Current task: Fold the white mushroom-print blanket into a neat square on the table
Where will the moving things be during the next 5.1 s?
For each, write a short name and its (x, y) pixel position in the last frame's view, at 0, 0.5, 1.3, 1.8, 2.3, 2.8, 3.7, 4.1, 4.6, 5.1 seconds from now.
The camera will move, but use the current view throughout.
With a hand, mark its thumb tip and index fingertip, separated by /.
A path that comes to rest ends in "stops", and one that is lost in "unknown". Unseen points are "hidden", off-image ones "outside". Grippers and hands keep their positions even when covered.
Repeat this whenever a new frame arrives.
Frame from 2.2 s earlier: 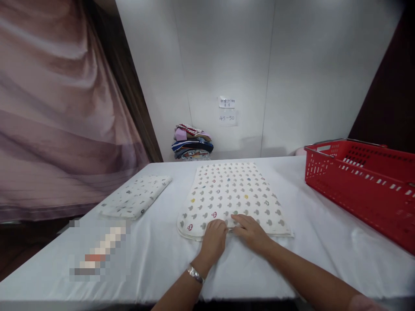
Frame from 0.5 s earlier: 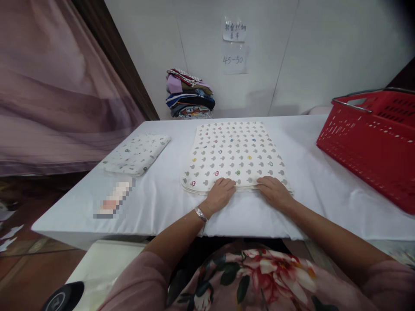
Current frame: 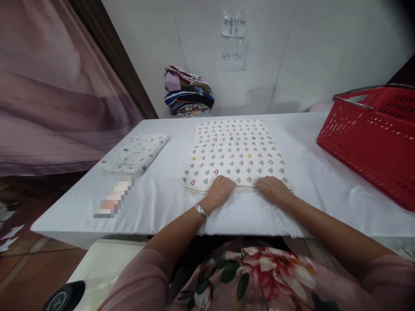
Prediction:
left hand: (231, 185)/(233, 188) (233, 189)/(233, 192) (232, 188)/(233, 188) (230, 187)/(232, 187) (235, 189)/(233, 187) (233, 185)/(235, 185) (242, 187)/(242, 188) (242, 186)/(241, 187) (242, 185)/(242, 186) (240, 187)/(240, 190)

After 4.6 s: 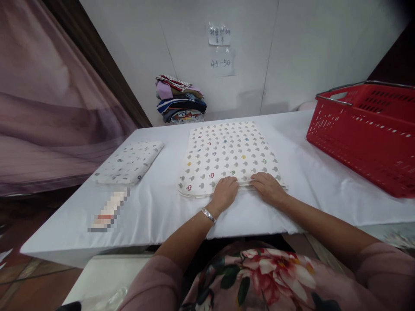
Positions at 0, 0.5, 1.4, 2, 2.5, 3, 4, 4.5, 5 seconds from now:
left hand: (238, 187)/(238, 188) (236, 189)/(237, 192) (235, 190)/(237, 190) (238, 194)/(237, 193) (229, 191)/(233, 188) (227, 190)/(230, 188) (222, 173)/(230, 170) (223, 183)/(228, 179) (224, 191)/(228, 188)
right hand: (256, 186)/(250, 186) (256, 187)/(249, 185) (256, 188)/(250, 187) (254, 190)/(250, 190) (256, 190)/(249, 189) (259, 186)/(251, 185) (263, 169)/(256, 170) (265, 181)/(257, 180) (261, 187)/(258, 189)

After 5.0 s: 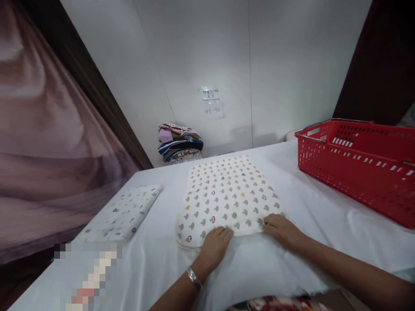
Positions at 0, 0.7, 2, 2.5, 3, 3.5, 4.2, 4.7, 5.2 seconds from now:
left hand: (228, 239)/(233, 234) (218, 226)/(226, 219) (226, 228)/(230, 225) (226, 232)/(229, 232) (227, 237)/(228, 239) (224, 231)/(227, 233) (219, 238)/(228, 233) (219, 234)/(227, 232) (217, 242)/(228, 237)
right hand: (268, 230)/(265, 233) (264, 222)/(265, 230) (268, 221)/(263, 222) (269, 223)/(266, 225) (270, 231)/(265, 229) (265, 227)/(263, 228) (272, 227)/(265, 226) (275, 221)/(268, 222) (278, 215)/(268, 212)

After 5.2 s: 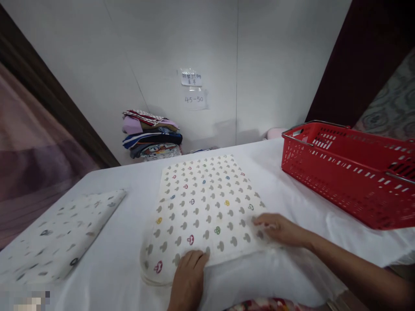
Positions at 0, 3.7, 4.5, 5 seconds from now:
right hand: (265, 228)/(254, 224) (225, 177)/(226, 171) (259, 202)/(256, 197) (283, 233)/(289, 243)

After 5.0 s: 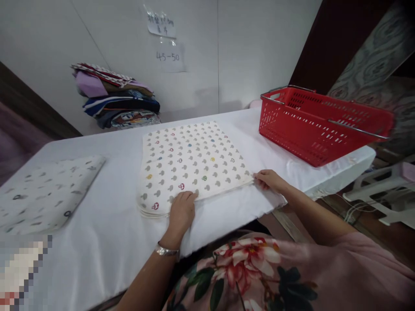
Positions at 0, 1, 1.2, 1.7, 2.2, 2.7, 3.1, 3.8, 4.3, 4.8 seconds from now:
left hand: (191, 203)/(197, 195) (188, 204)/(197, 197) (188, 204)/(197, 197) (194, 205)/(201, 200) (192, 205)/(194, 201) (156, 218)/(152, 206) (152, 212)/(143, 207) (151, 208)/(152, 207) (147, 210)/(148, 210) (140, 211)/(146, 211)
right hand: (254, 175)/(257, 180) (250, 181)/(255, 183) (252, 179)/(255, 181) (253, 180)/(251, 178) (209, 203)/(206, 200) (193, 212)/(187, 209) (166, 215)/(159, 212) (149, 207)/(153, 211) (148, 198)/(152, 199) (145, 209)/(147, 211)

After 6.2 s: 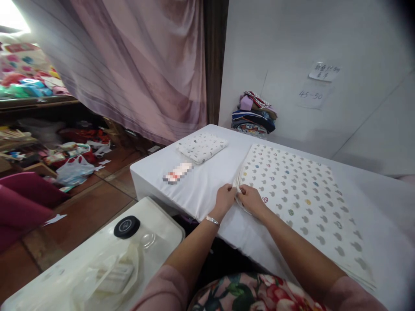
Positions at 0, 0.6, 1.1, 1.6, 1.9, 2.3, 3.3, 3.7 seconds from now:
white mushroom-print blanket: (292, 188) (291, 182) (288, 182) (284, 178) stops
left hand: (235, 189)/(236, 191) (233, 192)/(234, 193) (239, 196)/(241, 195) (237, 194)/(239, 193) stops
right hand: (240, 194)/(236, 194) (247, 183)/(242, 181) (252, 160)/(246, 157) (252, 158)/(248, 159) stops

